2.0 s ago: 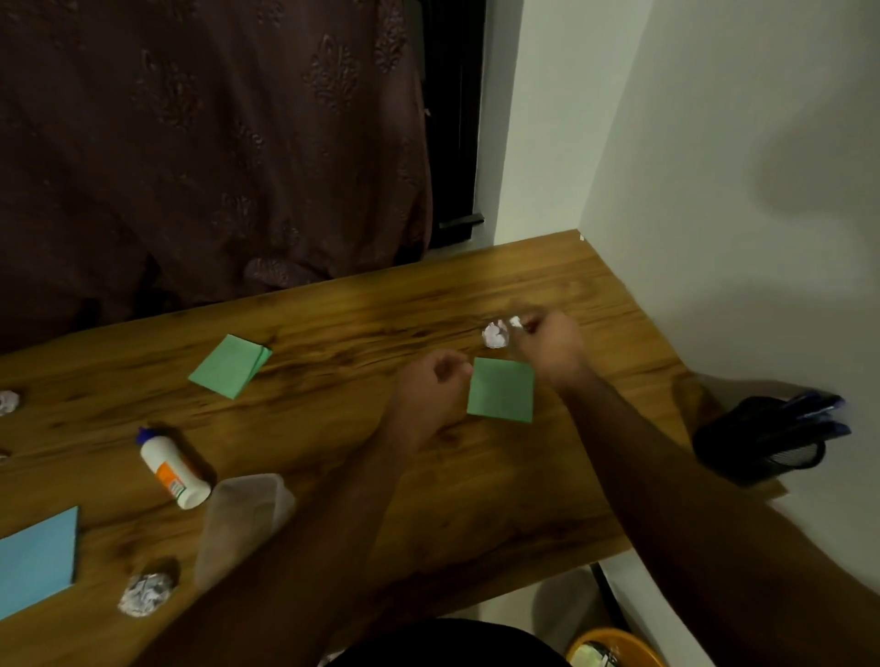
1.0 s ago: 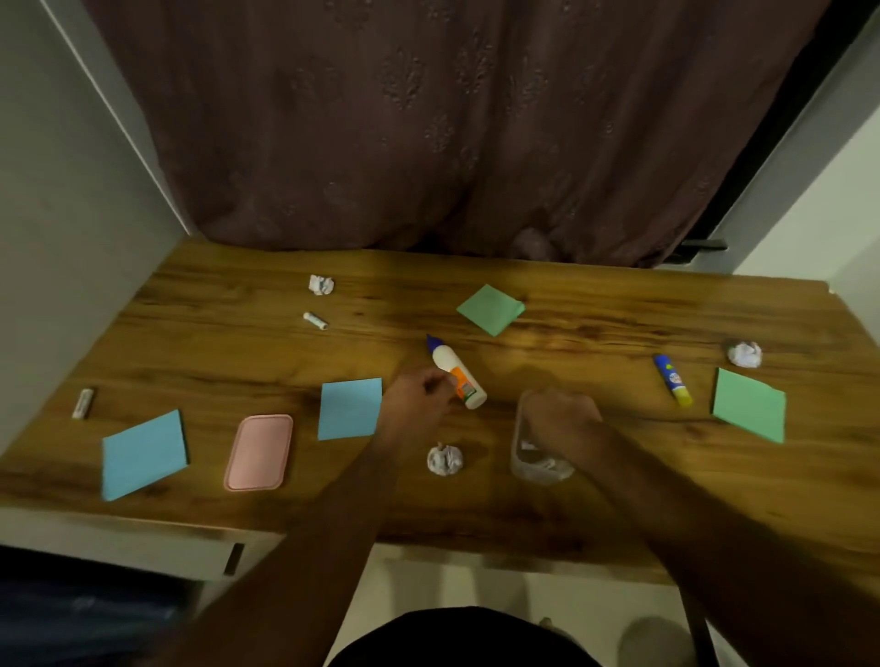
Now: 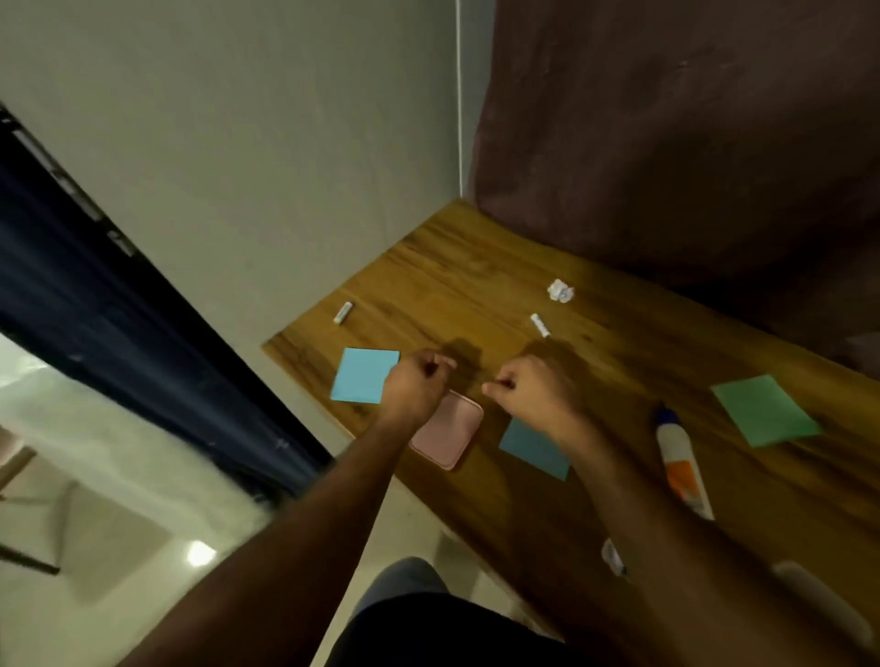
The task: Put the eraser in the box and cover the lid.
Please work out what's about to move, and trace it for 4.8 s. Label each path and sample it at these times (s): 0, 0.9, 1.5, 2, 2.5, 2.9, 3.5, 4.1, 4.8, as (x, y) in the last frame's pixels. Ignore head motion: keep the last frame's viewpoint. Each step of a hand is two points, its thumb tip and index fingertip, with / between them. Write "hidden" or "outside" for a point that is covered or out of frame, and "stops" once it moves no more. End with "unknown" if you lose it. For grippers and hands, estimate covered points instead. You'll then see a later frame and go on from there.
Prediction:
small white eraser: (342, 312) (362, 303) (450, 310) (468, 327) (617, 392) (831, 536) hidden hidden hidden
small white eraser: (540, 325) (540, 325) (542, 326) (551, 337) (687, 380) outside outside outside (837, 657)
left hand: (448, 359)/(455, 365) (363, 301)/(359, 305) (456, 293)/(462, 297) (480, 311)/(483, 314) (643, 374)/(648, 377) (833, 551)/(842, 537) (834, 636)/(841, 640) (847, 629)/(852, 640) (778, 581)/(769, 574)
right hand: (481, 382)/(497, 390) (433, 338)/(443, 350) (531, 328)/(549, 327) (543, 326)/(555, 348) (677, 391)/(683, 393) (868, 560)/outside outside outside (817, 624)/(818, 605)

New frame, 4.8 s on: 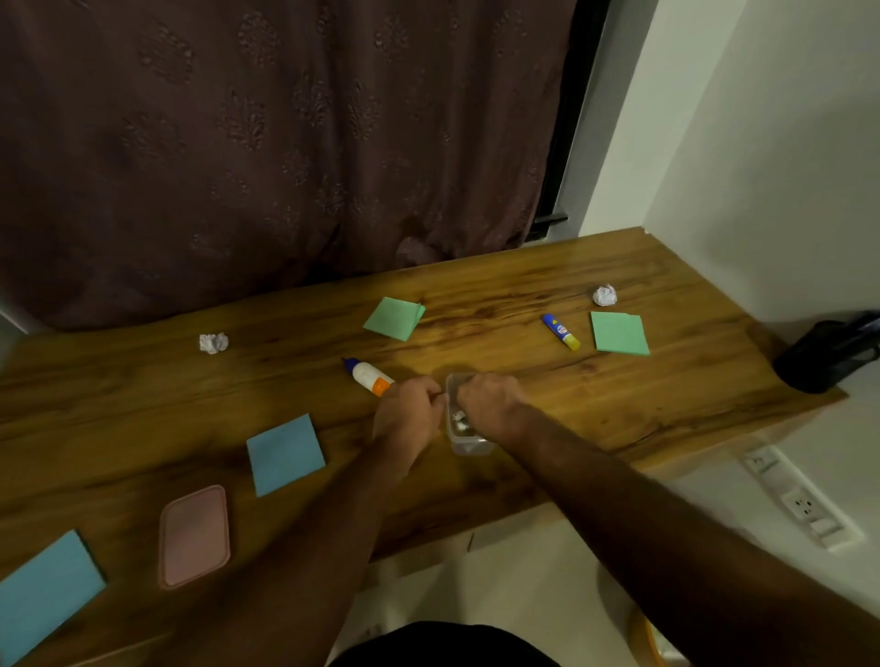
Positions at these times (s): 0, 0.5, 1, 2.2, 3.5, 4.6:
small white eraser: (488, 398) (467, 410) (467, 410) (467, 410) hidden hidden
pink box lid: (194, 535) (194, 535) (194, 535) (194, 535) (315, 359) (473, 403)
left hand: (443, 390)/(441, 392) (447, 394)/(447, 401) (456, 386)/(450, 394) (167, 468)/(167, 491) (296, 336)/(336, 341) (446, 383)/(445, 388)
right hand: (469, 393)/(467, 385) (490, 386)/(481, 383) (493, 394)/(495, 394) (218, 456)/(228, 457) (360, 356)/(357, 341) (492, 391)/(494, 393)

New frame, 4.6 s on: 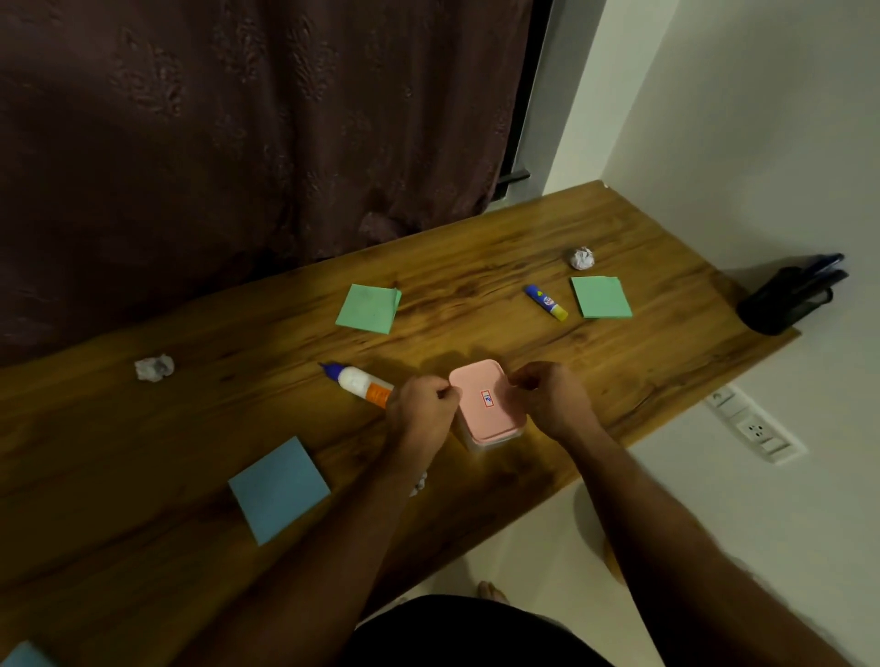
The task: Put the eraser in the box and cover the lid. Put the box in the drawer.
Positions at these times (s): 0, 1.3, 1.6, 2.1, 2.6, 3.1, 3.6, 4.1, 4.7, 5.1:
left hand: (454, 382)/(451, 387) (453, 369)/(443, 371) (450, 363)/(438, 368) (486, 419)/(475, 436) (487, 425)/(478, 435) (489, 426)/(478, 436) (476, 388)/(455, 393) (625, 370)/(628, 377) (617, 494)/(620, 494) (570, 494)/(584, 497)
right hand: (505, 385)/(505, 385) (493, 356)/(495, 369) (493, 356)/(494, 372) (507, 355)/(505, 381) (508, 415)/(519, 429) (505, 413)/(519, 428) (520, 396)/(523, 410) (627, 384)/(629, 395) (669, 459)/(664, 476) (671, 437)/(637, 467)

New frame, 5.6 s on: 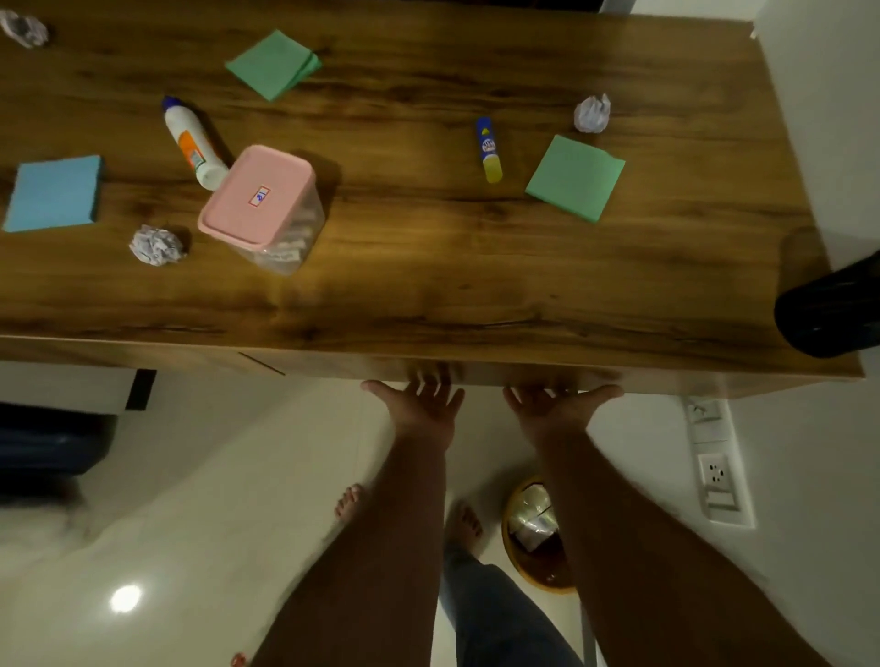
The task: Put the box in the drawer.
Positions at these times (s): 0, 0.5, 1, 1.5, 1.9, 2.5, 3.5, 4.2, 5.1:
clear plastic box: (287, 245) (287, 245) (287, 245) (287, 245) (287, 245) (287, 245) (280, 238) (518, 404) (539, 481)
pink box lid: (257, 197) (257, 197) (257, 197) (257, 197) (257, 197) (257, 197) (237, 196) (511, 406) (564, 529)
wooden desk drawer: (516, 375) (515, 375) (519, 416) (523, 429) (522, 475) (512, 552) stops
left hand: (367, 377)/(427, 371) (373, 371)/(423, 377) (434, 441)/(446, 440) (483, 414)/(473, 407) (474, 465)/(468, 454) (466, 510)/(463, 501) (289, 236)/(219, 189) (486, 433)/(501, 313) (519, 520)/(537, 429)
right hand: (615, 381)/(551, 371) (611, 383)/(548, 376) (551, 438)/(539, 453) (510, 408)/(516, 413) (517, 472)/(515, 465) (505, 540)/(502, 507) (331, 293)/(351, 280) (547, 369)/(560, 352) (576, 482)/(575, 439)

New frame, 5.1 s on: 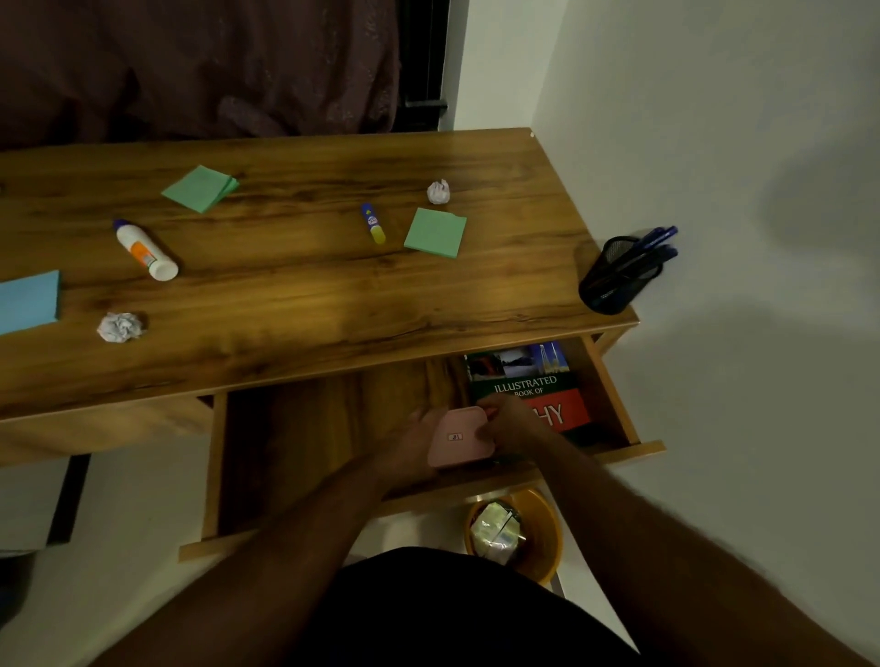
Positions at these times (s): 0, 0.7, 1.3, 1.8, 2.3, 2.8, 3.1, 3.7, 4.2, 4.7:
pink box lid: (458, 436) (468, 449) (474, 440) (478, 445) (489, 447) (484, 406) (484, 406) hidden hidden hidden
wooden desk drawer: (440, 495) (440, 495) (440, 495) (440, 495) (440, 495) (447, 489) (439, 450) (428, 385) (414, 387) (414, 387)
left hand: (447, 473)/(447, 405) (439, 446)/(433, 410) (460, 472)/(436, 405) (433, 453)/(431, 415) (465, 479)/(446, 416) (440, 499)/(433, 427) (429, 450)/(424, 387) (409, 366)/(409, 328) (422, 354)/(408, 324) (317, 292)/(308, 282)
right hand: (481, 434)/(477, 407) (488, 444)/(483, 419) (482, 460)/(489, 415) (493, 449)/(490, 423) (478, 459)/(486, 426) (480, 478)/(471, 451) (462, 439)/(455, 394) (450, 363)/(440, 336) (435, 341)/(432, 323) (327, 311)/(338, 295)

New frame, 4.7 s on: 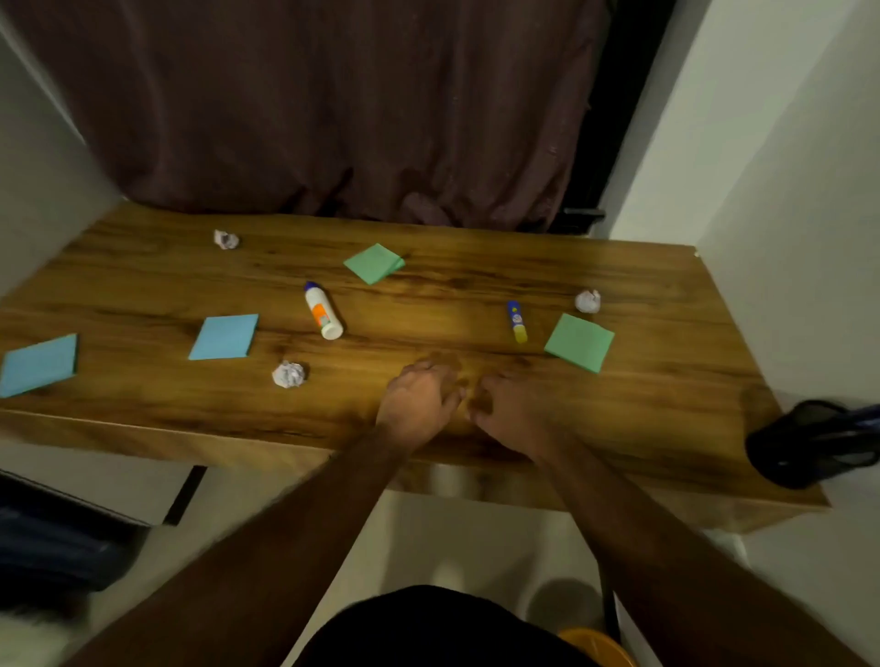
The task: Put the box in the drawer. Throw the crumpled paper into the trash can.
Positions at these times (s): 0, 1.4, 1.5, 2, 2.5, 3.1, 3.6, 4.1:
left hand: (463, 389)/(454, 375) (231, 306)/(221, 301) (229, 299)/(219, 296) (213, 254)/(201, 237) (239, 247)/(244, 231) (257, 244)/(260, 244) (304, 266)/(313, 273) (405, 282)/(407, 297)
right hand: (467, 410)/(478, 393) (251, 302)/(257, 293) (252, 298)/(259, 291) (234, 286)/(247, 282) (238, 301)/(245, 297) (257, 335)/(281, 340) (292, 364)/(307, 376) (430, 335)/(423, 340)

